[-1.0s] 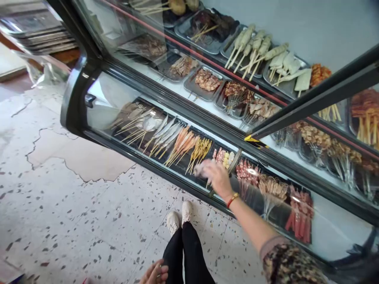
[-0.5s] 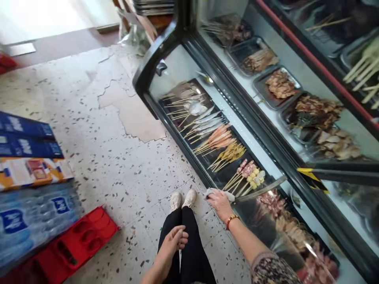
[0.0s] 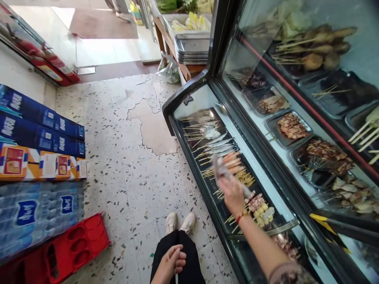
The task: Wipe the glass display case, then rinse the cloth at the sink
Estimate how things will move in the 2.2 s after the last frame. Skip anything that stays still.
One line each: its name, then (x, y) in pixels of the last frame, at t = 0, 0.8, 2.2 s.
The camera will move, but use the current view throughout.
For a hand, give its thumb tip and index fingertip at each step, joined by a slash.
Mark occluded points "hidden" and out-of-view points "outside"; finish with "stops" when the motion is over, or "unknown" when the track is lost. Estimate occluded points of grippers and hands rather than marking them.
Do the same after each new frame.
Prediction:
gray cleaning cloth: (225, 173) (199, 169) (182, 112)
left hand: (183, 244)/(183, 248) (172, 195)/(174, 202) (159, 143)/(160, 150)
right hand: (229, 191)/(218, 183) (205, 173)/(196, 171) (189, 110)/(184, 110)

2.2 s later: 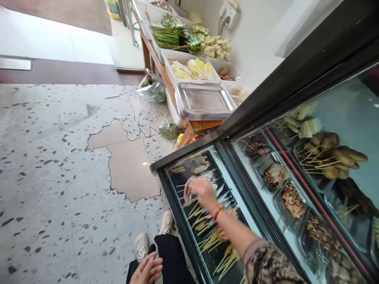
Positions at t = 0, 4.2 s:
gray cleaning cloth: (189, 189) (169, 163)
left hand: (158, 253)/(156, 253) (97, 241)/(98, 242)
right hand: (199, 187)/(192, 184) (154, 158)/(153, 160)

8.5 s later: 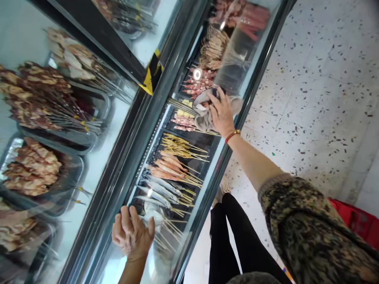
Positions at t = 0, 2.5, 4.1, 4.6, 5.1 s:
gray cleaning cloth: (214, 109) outside hidden hidden hidden
left hand: (152, 217)/(132, 208) outside unknown
right hand: (209, 110)/(207, 98) outside unknown

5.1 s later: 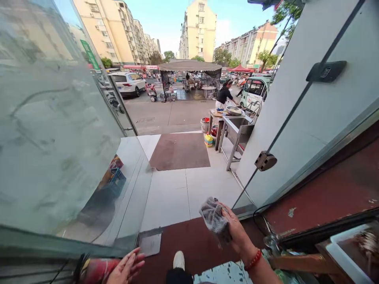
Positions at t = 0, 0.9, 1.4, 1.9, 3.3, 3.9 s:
gray cleaning cloth: (215, 219) (214, 136) (215, 116) (228, 107) (244, 114) (248, 114)
metal faucet lever: hidden hidden (251, 127) (251, 127) (250, 119) (250, 114)
right hand: (222, 209)/(217, 203) (216, 132)/(216, 135) (216, 114)/(218, 116) (234, 108)/(235, 109) (248, 117)/(249, 118) (250, 113)/(251, 114)

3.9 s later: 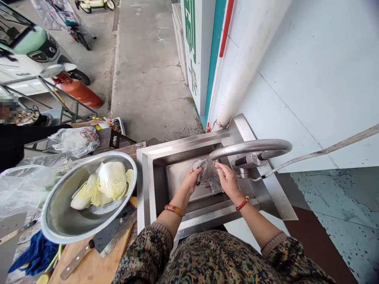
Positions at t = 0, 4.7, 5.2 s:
gray cleaning cloth: (207, 174) (198, 178) (202, 174)
right hand: (219, 170)/(212, 164) (196, 172)/(192, 173) (213, 154)/(210, 156)

